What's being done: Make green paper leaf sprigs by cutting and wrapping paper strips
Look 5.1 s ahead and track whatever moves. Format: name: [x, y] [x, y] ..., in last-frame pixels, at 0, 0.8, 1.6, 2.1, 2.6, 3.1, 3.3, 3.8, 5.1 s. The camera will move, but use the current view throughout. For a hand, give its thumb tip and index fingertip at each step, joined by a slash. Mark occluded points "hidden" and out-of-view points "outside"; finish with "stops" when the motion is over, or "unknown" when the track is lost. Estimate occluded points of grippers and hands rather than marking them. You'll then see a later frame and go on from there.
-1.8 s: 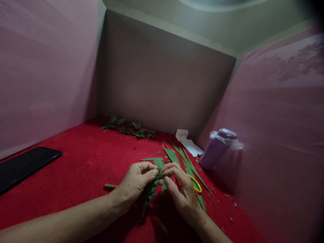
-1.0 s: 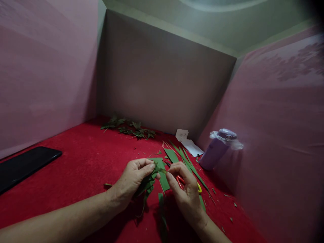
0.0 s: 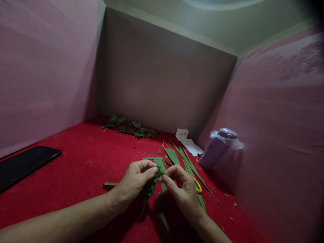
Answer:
green leaf sprig: [151, 185] [151, 190] [151, 190] [151, 191] [151, 191] [151, 191] [151, 192] [151, 192] [153, 197]
left hand: [162, 167]/[158, 174] [162, 175]/[157, 175] [161, 173]/[155, 178] [160, 174]/[156, 179] [159, 174]/[156, 178] [161, 175]/[156, 178] [160, 175]/[155, 178] [160, 176]/[155, 170] [164, 179]/[162, 176]
right hand: [164, 175]/[165, 180] [164, 176]/[166, 182] [163, 176]/[163, 184] [163, 177]/[164, 185] [162, 177]/[164, 185] [162, 176]/[165, 182] [162, 177]/[164, 184] [164, 178]/[166, 186] [166, 180]/[169, 189]

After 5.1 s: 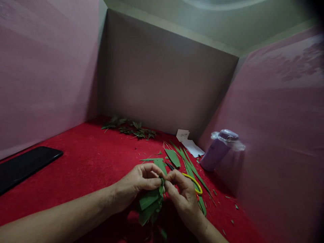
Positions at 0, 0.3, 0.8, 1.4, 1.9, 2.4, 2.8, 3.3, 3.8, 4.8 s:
left hand: [164, 181]/[163, 178] [163, 181]/[164, 178] [161, 182]/[163, 180] [161, 181]/[163, 179] [161, 180]/[164, 177] [163, 178]/[164, 177] [166, 184]/[157, 180] [164, 181]/[158, 181] [163, 181]/[158, 182] [161, 179]/[164, 176]

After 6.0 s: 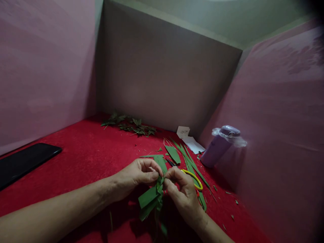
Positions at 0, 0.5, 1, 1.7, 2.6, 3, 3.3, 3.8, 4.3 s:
left hand: [161, 176]/[161, 176] [163, 177]/[160, 177] [162, 176]/[163, 177] [162, 178]/[160, 179] [167, 180]/[157, 183] [166, 176]/[157, 184] [167, 179]/[156, 183] [165, 176]/[159, 184] [165, 177]/[160, 183]

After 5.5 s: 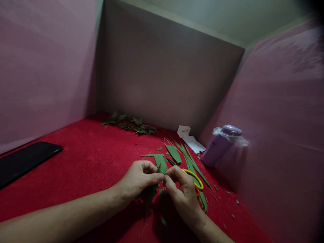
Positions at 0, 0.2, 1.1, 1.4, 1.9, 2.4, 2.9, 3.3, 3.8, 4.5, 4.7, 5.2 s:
green leaf sprig: [152, 191] [153, 188] [163, 170] [162, 170] [163, 172] [162, 172] [163, 173] [163, 173] [162, 173] [159, 179] [158, 180] [159, 182]
left hand: [168, 175]/[157, 177] [166, 173]/[158, 178] [164, 172]/[163, 177] [163, 173]/[162, 178] [162, 173]/[162, 178] [163, 175]/[162, 180] [164, 175]/[163, 178] [165, 174]/[161, 176] [167, 176]/[159, 177] [165, 169]/[162, 180] [165, 169]/[161, 180] [167, 174]/[162, 178]
right hand: [166, 176]/[169, 185] [165, 176]/[168, 186] [172, 176]/[167, 169] [168, 178]/[167, 181] [172, 176]/[166, 175] [168, 180]/[168, 187] [167, 180]/[167, 188] [168, 179]/[167, 188] [168, 179]/[168, 189] [169, 179]/[168, 189] [169, 180]/[171, 191] [169, 180]/[172, 190]

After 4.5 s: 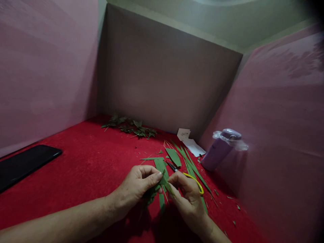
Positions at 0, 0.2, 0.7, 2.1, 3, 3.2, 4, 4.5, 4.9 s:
green leaf sprig: [158, 184] [158, 185] [159, 187] [164, 182] [165, 185] [164, 182] [162, 178] [162, 176] [160, 173]
left hand: [164, 173]/[162, 185] [165, 174]/[161, 185] [167, 179]/[161, 182] [165, 182]/[162, 183] [161, 186]/[169, 176] [167, 189]/[166, 187] [167, 181]/[165, 179] [166, 181]/[164, 179] [164, 175]/[161, 175]
right hand: [169, 184]/[168, 194] [169, 185]/[170, 197] [169, 184]/[172, 196] [171, 191]/[170, 198] [175, 197]/[171, 201] [173, 191]/[172, 198] [170, 185]/[170, 192] [167, 182]/[168, 190] [177, 180]/[175, 182]

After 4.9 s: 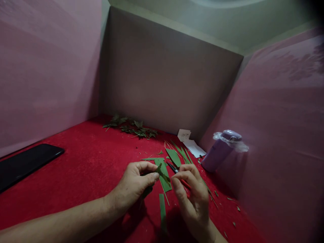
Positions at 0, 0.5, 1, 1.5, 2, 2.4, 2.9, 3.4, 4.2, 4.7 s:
green leaf sprig: [160, 173] [162, 175] [162, 175] [163, 177] [163, 177] [162, 177] [159, 185] [158, 186] [163, 180] [162, 178]
left hand: [164, 175]/[162, 174] [165, 177]/[162, 176] [166, 178]/[163, 176] [165, 179]/[164, 179] [168, 179]/[165, 178] [166, 177]/[163, 179] [166, 176]/[162, 184] [165, 176]/[161, 181] [169, 186]/[164, 186] [165, 181]/[162, 178]
right hand: [177, 180]/[175, 182] [167, 184]/[166, 185] [168, 183]/[167, 190] [167, 183]/[166, 190] [168, 185]/[168, 191] [167, 185]/[166, 193] [169, 184]/[169, 193] [166, 183]/[166, 192] [166, 183]/[170, 195] [167, 183]/[167, 194]

